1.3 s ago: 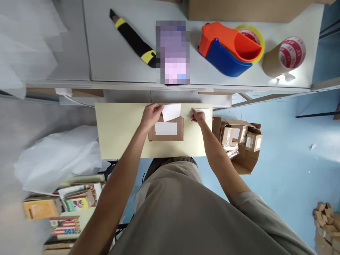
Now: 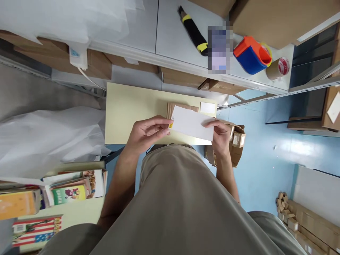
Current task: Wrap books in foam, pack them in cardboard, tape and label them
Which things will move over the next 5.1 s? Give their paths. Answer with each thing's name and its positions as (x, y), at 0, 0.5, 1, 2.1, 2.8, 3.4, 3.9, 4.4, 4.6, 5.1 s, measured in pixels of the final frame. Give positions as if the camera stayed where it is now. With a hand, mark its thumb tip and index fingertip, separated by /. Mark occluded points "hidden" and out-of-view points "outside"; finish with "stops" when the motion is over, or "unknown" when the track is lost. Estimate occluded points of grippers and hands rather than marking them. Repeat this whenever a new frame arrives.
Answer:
white shipping label: (193, 123) (170, 123) (154, 121) (135, 125) (201, 130) (248, 142) (260, 150) (260, 150) (261, 149) (255, 144)
label backing paper: hidden hidden hidden (128, 118) (169, 122) (210, 130) (226, 133) (230, 131) (232, 133) hidden
left hand: (171, 131)/(172, 123) (144, 130)/(147, 124) (124, 124)/(129, 121) (130, 126)/(135, 107) (154, 119)/(156, 110) (209, 133)/(206, 132) (225, 136)/(225, 136) (229, 133)/(229, 131) (231, 132)/(230, 129) (250, 141)/(240, 142)
right hand: (205, 126)/(204, 128) (185, 127)/(186, 129) (167, 127)/(171, 129) (140, 122)/(140, 126) (218, 137)/(217, 141) (257, 147)/(252, 148) (263, 151)/(257, 153) (265, 152)/(258, 153) (266, 151)/(258, 152) (257, 147)/(251, 149)

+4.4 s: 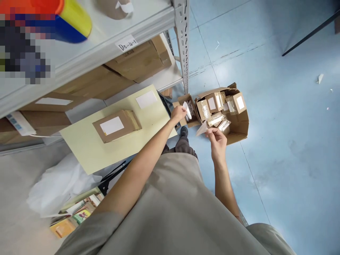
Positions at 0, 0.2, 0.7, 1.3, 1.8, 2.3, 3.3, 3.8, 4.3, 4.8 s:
white shipping label: (202, 128) (205, 126) (185, 125) (142, 135) (77, 150) (70, 155) (111, 128) (112, 127) stops
left hand: (186, 114)/(187, 112) (186, 112)/(186, 108) (176, 125)/(174, 129) (133, 137)/(137, 138) (62, 154)/(72, 153) (63, 158)/(76, 156) (104, 132)/(109, 133) unknown
right hand: (208, 129)/(206, 132) (208, 127)/(207, 130) (185, 129)/(187, 132) (140, 145)/(145, 146) (97, 148)/(109, 148) (83, 155)/(95, 155) (122, 126)/(126, 128) (123, 124)/(127, 126) (124, 124)/(128, 126) (125, 127)/(127, 125)

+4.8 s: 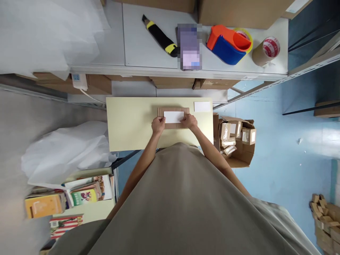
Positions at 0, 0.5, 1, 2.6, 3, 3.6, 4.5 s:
small taped cardboard parcel: (173, 118) (173, 118) (173, 118) (173, 118) (172, 118) (179, 130) (194, 148)
left hand: (164, 118)/(164, 119) (164, 118)/(165, 120) (164, 118)/(165, 120) (164, 124)/(160, 121) (165, 125)/(161, 126) (167, 131)/(164, 129) (188, 143)/(187, 141)
right hand: (182, 121)/(183, 120) (173, 121)/(174, 121) (168, 120)/(170, 119) (173, 121)/(177, 121) (184, 132)/(187, 126) (194, 131)/(194, 131) (217, 158)/(213, 158)

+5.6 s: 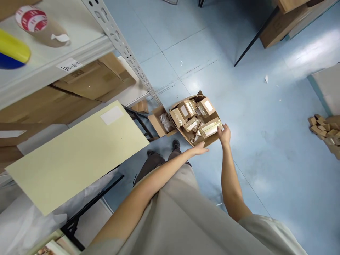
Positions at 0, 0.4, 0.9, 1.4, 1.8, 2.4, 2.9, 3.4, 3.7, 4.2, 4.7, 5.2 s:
right hand: (218, 127)/(219, 125) (186, 137)/(186, 136) (129, 157)/(131, 154) outside/(36, 244) outside outside outside outside outside outside outside outside

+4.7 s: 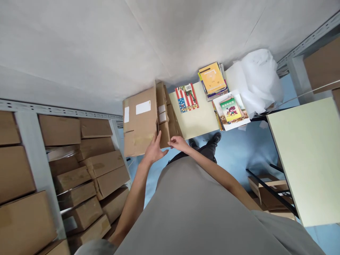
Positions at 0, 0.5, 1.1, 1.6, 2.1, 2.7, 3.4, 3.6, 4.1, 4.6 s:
stack of flattened cardboard boxes: (141, 122) (133, 120) (138, 119) (139, 118) (136, 117) (148, 120) stops
left hand: (165, 148)/(159, 131) (143, 144)/(140, 126) (154, 147)/(157, 134) (157, 144)/(156, 136) (148, 142)/(148, 135) (173, 146)/(172, 142) (185, 140)/(184, 131) (203, 136)/(204, 131) (237, 118)/(233, 114) (238, 108)/(233, 110)
right hand: (168, 143)/(171, 144) (176, 139)/(179, 138) (172, 138)/(173, 140) (173, 139)/(177, 142) (175, 139)/(178, 143) (178, 141)/(179, 142) (202, 140)/(203, 141) (225, 138)/(225, 140) (237, 111)/(238, 107) (236, 110)/(234, 105)

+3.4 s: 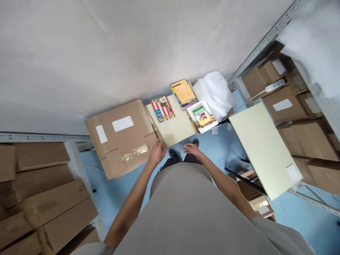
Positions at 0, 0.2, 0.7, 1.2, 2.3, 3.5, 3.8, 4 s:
bundle of books with green and yellow cover: (202, 116) (202, 116) (202, 114) (201, 113) (164, 107) stops
white book with illustrated cover: (210, 120) (210, 120) (210, 120) (210, 120) (210, 120) (205, 115) (211, 118) (220, 116)
left hand: (166, 148)/(164, 140) (183, 142)/(183, 137) (208, 122)/(204, 119) (208, 114)/(204, 116) (166, 112)/(163, 110) unknown
right hand: (183, 146)/(183, 147) (202, 140)/(202, 142) (207, 116)/(207, 114) (207, 116)/(204, 112) (165, 111)/(165, 108) (211, 124)/(211, 124) (215, 127)/(214, 128) (221, 124)/(220, 126)

